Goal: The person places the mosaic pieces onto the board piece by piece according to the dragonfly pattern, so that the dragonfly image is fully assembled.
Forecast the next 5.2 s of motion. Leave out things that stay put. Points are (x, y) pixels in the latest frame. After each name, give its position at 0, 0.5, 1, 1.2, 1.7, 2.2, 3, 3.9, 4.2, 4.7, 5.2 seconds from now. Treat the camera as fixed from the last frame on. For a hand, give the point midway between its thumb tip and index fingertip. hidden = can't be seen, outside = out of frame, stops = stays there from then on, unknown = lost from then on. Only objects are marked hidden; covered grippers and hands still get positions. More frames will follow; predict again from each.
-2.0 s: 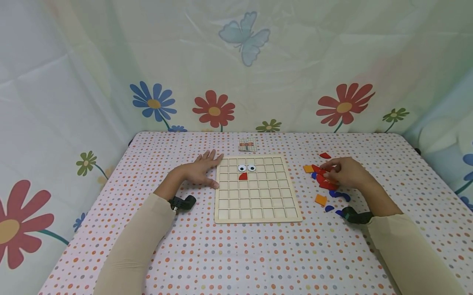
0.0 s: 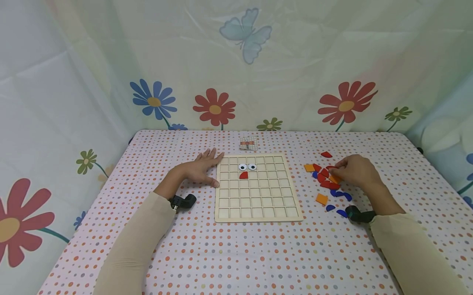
red quarter-circle mosaic piece: (330, 169) (328, 169) (327, 168) (327, 168) (325, 169) (328, 168) (316, 164) (260, 173) (255, 172) stops
right hand: (345, 172) (342, 170) (336, 169) (336, 170) (335, 171) (337, 171) (322, 168) (267, 177) (261, 176) stops

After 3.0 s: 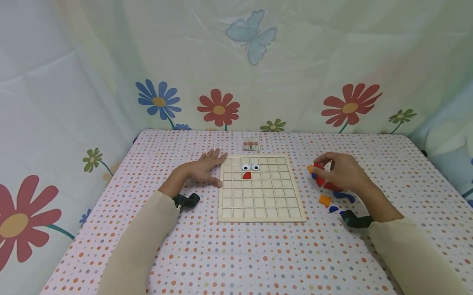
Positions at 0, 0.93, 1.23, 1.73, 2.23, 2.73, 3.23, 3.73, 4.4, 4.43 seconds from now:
red quarter-circle mosaic piece: (319, 166) (263, 174) (258, 172) stops
right hand: (325, 169) (270, 177) (264, 176) stops

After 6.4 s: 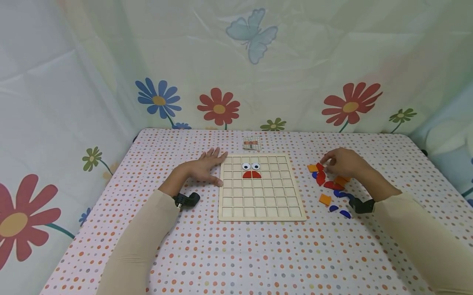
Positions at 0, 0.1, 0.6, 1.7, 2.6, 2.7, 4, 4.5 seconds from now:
red quarter-circle mosaic piece: (320, 166) (320, 166) (318, 165) (317, 164) (317, 163) (316, 162) (256, 180) (249, 182)
right hand: (334, 167) (333, 167) (330, 168) (332, 167) (331, 169) (330, 168) (269, 185) (261, 188)

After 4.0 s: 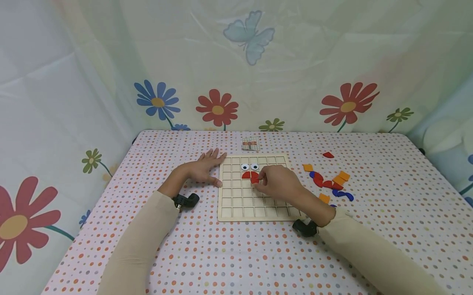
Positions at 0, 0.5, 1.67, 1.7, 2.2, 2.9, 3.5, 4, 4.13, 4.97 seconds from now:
right hand: (268, 185) (260, 188) (259, 185) (259, 185) (260, 185) (279, 181) (312, 176) (329, 173) (329, 174) (328, 178)

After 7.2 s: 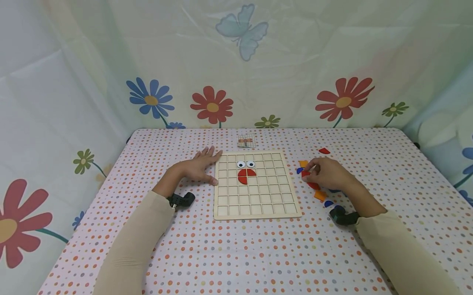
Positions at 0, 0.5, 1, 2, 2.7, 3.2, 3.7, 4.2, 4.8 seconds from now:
red quarter-circle mosaic piece: (305, 174) (304, 174) (305, 174) (306, 175) (296, 177) (276, 178) (255, 177) (252, 179) (251, 179)
right hand: (315, 177) (312, 177) (313, 178) (312, 179) (302, 180) (282, 180) (261, 181) stops

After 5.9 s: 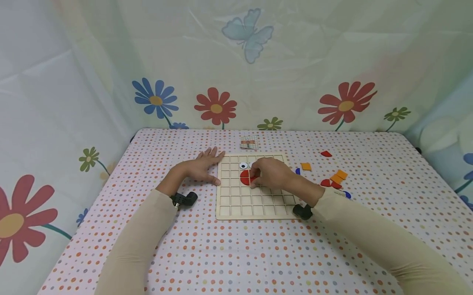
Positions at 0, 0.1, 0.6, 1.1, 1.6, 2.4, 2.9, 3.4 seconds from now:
right hand: (261, 183) (261, 182) (280, 169) (309, 162) (319, 167) stops

